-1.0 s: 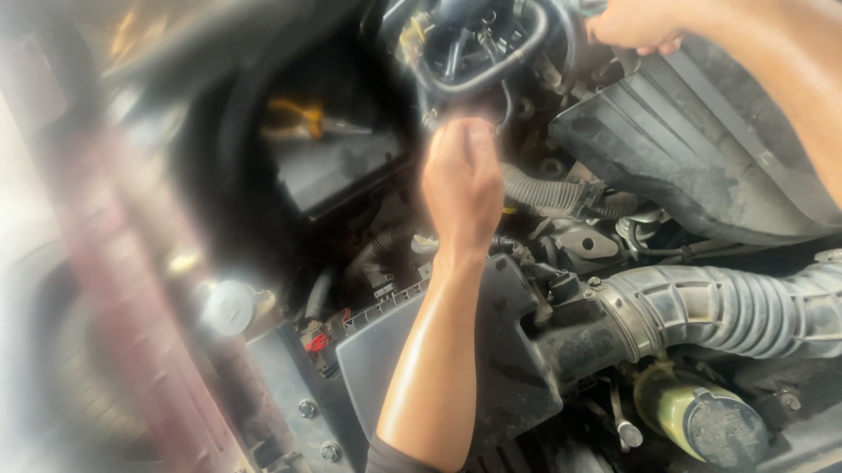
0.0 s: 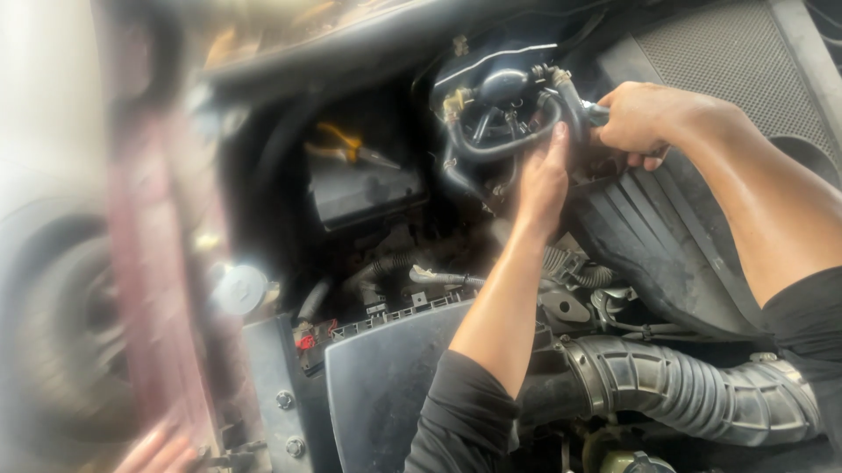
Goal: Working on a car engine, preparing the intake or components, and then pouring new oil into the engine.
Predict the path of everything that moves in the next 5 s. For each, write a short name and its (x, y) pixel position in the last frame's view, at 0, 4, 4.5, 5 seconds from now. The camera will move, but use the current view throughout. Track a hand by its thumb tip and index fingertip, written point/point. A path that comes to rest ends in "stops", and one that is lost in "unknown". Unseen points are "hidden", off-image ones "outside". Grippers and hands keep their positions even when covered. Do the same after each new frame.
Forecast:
left hand: (559, 127)/(569, 118) (448, 144)/(443, 132) (439, 144)/(444, 116) (421, 141)/(423, 111)

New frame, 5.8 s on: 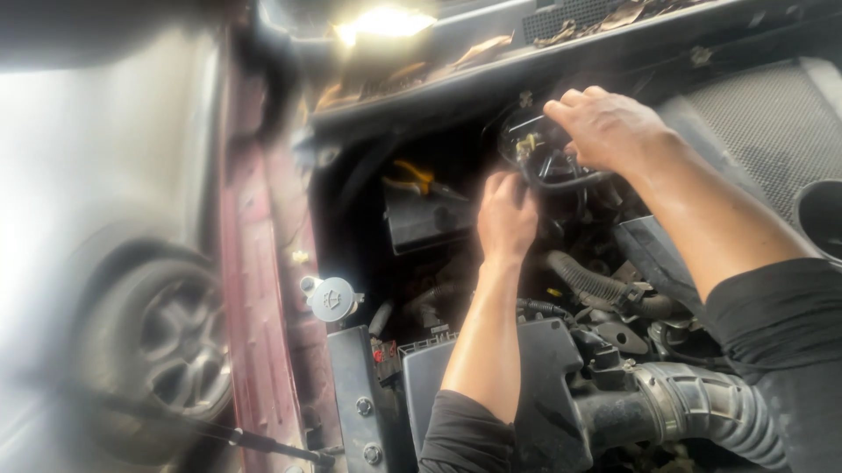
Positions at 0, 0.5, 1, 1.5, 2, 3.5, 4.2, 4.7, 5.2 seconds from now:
black fuel primer bulb with hoses: (563, 135) (564, 130) (563, 134) (565, 128) (573, 129) (573, 129) (573, 129) (580, 124) (586, 120)
left hand: (531, 187)/(524, 175) (539, 170)/(522, 179) (541, 172)/(524, 174) (541, 171)/(526, 172) (539, 171)/(524, 169) (539, 171)/(526, 168) (539, 174)/(530, 169) (541, 169)/(525, 163) (548, 169)/(535, 161)
right hand: (573, 152)/(554, 110) (574, 151)/(557, 117) (575, 140)/(551, 109) (573, 131)/(554, 107) (630, 151)/(623, 83) (597, 144)/(597, 101) (621, 153)/(614, 93) unknown

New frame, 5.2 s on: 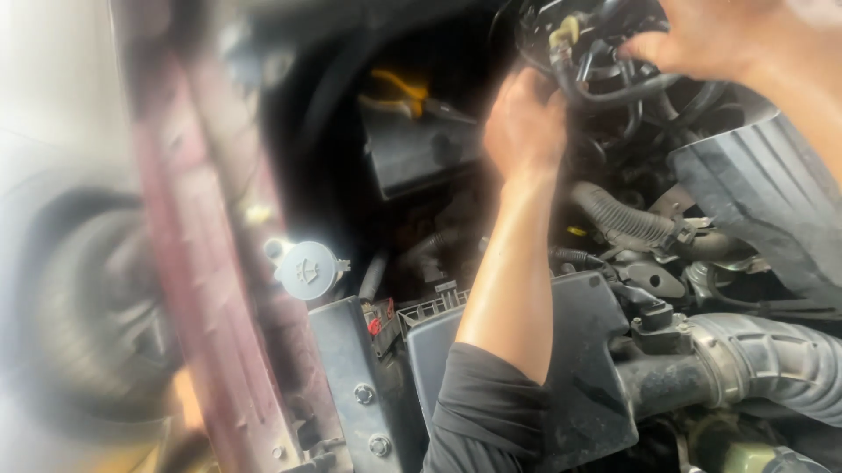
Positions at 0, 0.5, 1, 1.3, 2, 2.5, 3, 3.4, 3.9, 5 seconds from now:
black fuel primer bulb with hoses: (618, 18) (611, 17) (599, 24) (597, 27) (590, 28) (588, 25) (584, 28) (577, 31) (580, 34) (596, 31)
left hand: (565, 92)/(548, 82) (563, 85)/(544, 85) (556, 84)/(543, 83) (562, 86)/(538, 84) (547, 87)/(529, 92) (546, 89)/(528, 95) (547, 91)/(530, 89) (541, 93)/(525, 95) (545, 90)/(523, 97) (549, 91)/(532, 91)
right hand: (626, 52)/(642, 17) (841, 120)/outside (608, 50)/outside (616, 10)/outside (598, 63)/outside (597, 64)/outside (603, 3)/outside (597, 59)/outside (589, 68)/outside (634, 51)/outside

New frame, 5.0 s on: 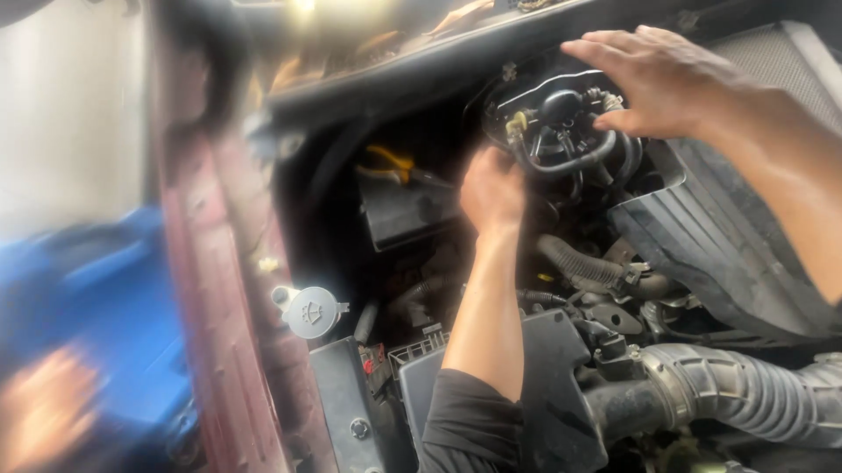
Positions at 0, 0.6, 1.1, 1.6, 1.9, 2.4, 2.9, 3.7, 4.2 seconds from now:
right hand: (595, 127)/(570, 43) (571, 138)/(554, 64) (567, 120)/(557, 86) (572, 141)/(556, 62) (613, 150)/(607, 83) (578, 144)/(565, 69) (577, 100)/(569, 82) (613, 142)/(608, 87) (622, 155)/(615, 103)

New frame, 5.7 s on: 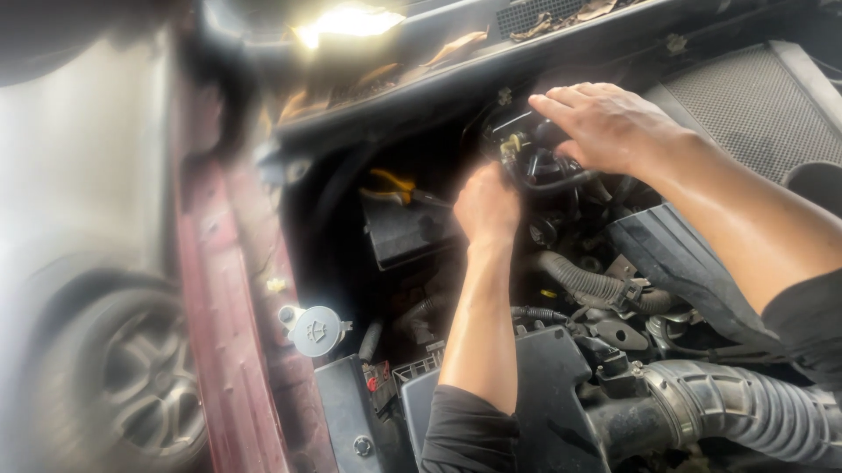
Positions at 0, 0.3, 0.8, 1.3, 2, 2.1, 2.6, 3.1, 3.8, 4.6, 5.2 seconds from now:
left hand: (513, 168)/(509, 179) (504, 177)/(502, 176) (503, 164)/(500, 173) (503, 170)/(498, 180) (502, 170)/(500, 176) (499, 171)/(501, 173) (500, 179)/(502, 175) (501, 171)/(500, 174) (498, 171)/(498, 174) (505, 180)/(500, 168) (498, 174)/(496, 177)
right hand: (555, 159)/(532, 97) (561, 129)/(552, 110) (549, 164)/(518, 95) (561, 145)/(530, 96) (552, 150)/(533, 95) (546, 150)/(530, 94) (560, 119)/(548, 102) (548, 151)/(525, 97) (542, 157)/(526, 93) (544, 172)/(553, 159) (578, 151)/(566, 88)

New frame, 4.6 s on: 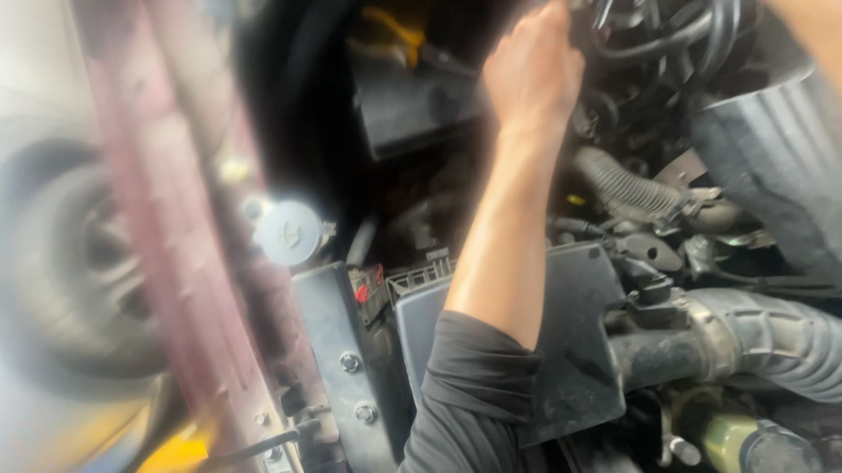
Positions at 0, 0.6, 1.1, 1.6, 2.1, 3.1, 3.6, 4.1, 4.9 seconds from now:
left hand: (561, 42)/(558, 23) (556, 31)/(551, 36) (561, 32)/(554, 34) (558, 36)/(556, 31) (545, 34)/(548, 22) (538, 36)/(540, 38) (540, 39)/(542, 41) (545, 39)/(544, 42) (548, 43)/(550, 50)
right hand: (612, 36)/(630, 16) outside (643, 3)/outside outside outside outside outside outside (622, 22)/outside

